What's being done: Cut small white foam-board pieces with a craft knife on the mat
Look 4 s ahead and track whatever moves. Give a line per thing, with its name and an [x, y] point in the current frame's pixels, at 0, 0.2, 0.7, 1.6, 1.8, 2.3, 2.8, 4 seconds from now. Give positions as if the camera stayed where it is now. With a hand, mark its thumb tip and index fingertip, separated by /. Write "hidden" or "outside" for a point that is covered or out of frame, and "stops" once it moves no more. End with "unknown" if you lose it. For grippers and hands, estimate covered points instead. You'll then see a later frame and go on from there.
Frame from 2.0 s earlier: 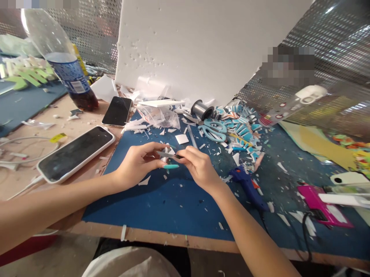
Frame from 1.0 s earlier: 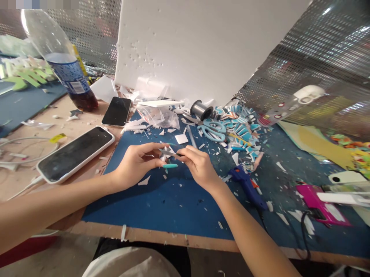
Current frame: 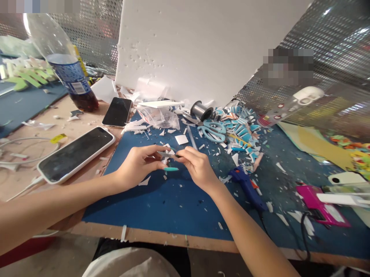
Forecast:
green-handled craft knife: [179, 157] [179, 158] [179, 156] [189, 151] [187, 154] [189, 154] [182, 158] [179, 158]
left hand: [167, 164]/[169, 151] [167, 165]/[169, 152] [166, 164]/[169, 151] [169, 164]/[169, 147] [168, 163]/[169, 146] [168, 163]/[168, 148] [168, 163]/[168, 150] [165, 164]/[164, 137]
right hand: [180, 157]/[175, 160] [180, 157]/[175, 160] [180, 156]/[176, 159] [180, 151]/[177, 154] [178, 154]/[170, 153] [176, 158]/[170, 155] [172, 162]/[167, 162] [178, 156]/[176, 169]

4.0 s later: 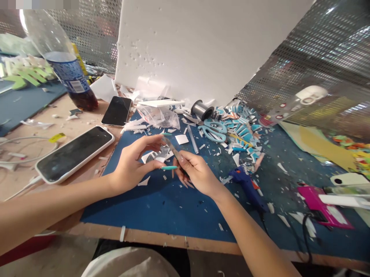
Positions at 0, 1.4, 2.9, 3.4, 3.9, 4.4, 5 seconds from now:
green-handled craft knife: [179, 158] [178, 161] [176, 164] [186, 156] [185, 157] stops
left hand: [164, 164]/[163, 137] [164, 164]/[164, 145] [166, 163]/[166, 146] [168, 166]/[168, 139] [168, 164]/[169, 141] [168, 163]/[169, 141] [167, 164]/[165, 144]
right hand: [178, 156]/[176, 169] [177, 157]/[175, 172] [175, 159]/[175, 176] [175, 159]/[170, 158] [172, 158]/[169, 163] [172, 158]/[168, 157] [170, 159]/[168, 160]

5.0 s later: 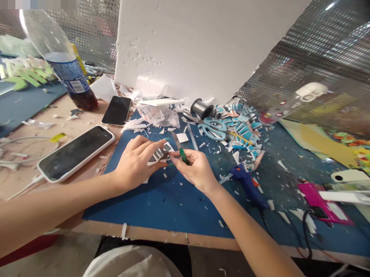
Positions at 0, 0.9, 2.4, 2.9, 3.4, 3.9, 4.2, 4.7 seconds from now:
green-handled craft knife: [183, 155] [182, 156] [183, 157] [188, 153] [184, 153] [178, 161] stops
left hand: [168, 162]/[165, 142] [168, 164]/[168, 146] [171, 170]/[166, 140] [167, 165]/[170, 152] [167, 159]/[166, 151] [167, 161]/[164, 152] [166, 159]/[164, 151] [165, 158]/[167, 150]
right hand: [171, 157]/[168, 158] [170, 160]/[172, 163] [170, 165]/[167, 166] [175, 159]/[174, 162] [186, 150]/[174, 159] [180, 160]/[176, 167] stops

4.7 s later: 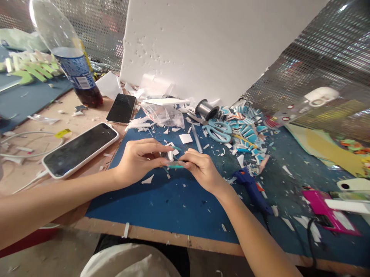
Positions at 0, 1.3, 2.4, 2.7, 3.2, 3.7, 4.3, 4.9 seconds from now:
left hand: [170, 159]/[173, 151] [172, 160]/[170, 157] [171, 160]/[172, 154] [171, 159]/[173, 154] [170, 160]/[172, 155] [171, 161]/[172, 156] [171, 162]/[170, 159] [176, 166]/[174, 152]
right hand: [185, 164]/[179, 167] [182, 166]/[176, 168] [184, 162]/[178, 169] [183, 162]/[177, 168] [183, 164]/[176, 167] [183, 164]/[176, 167] [183, 165]/[175, 166] [183, 157]/[176, 167]

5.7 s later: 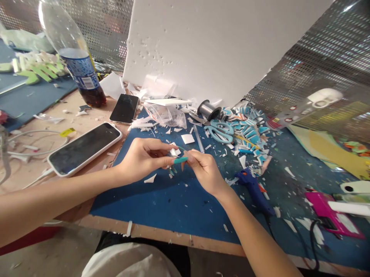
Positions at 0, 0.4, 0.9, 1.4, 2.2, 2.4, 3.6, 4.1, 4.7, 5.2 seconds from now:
green-handled craft knife: [187, 158] [187, 162] [186, 161] [186, 162] [187, 160] [187, 160] [188, 156] [186, 156] [186, 156] [201, 145]
left hand: [176, 160]/[178, 151] [178, 165]/[183, 153] [178, 166]/[184, 155] [178, 167]/[184, 155] [178, 168]/[182, 155] [178, 167]/[182, 155] [174, 160]/[174, 154] [172, 162]/[172, 158] [173, 163]/[173, 160] [172, 159]/[176, 154]
right hand: [187, 156]/[184, 169] [188, 159]/[183, 167] [188, 161]/[184, 168] [187, 162]/[181, 166] [186, 162]/[179, 166] [186, 161]/[179, 165] [189, 157]/[183, 160] [187, 157]/[183, 161] [185, 157]/[181, 162] [198, 145]/[190, 158]

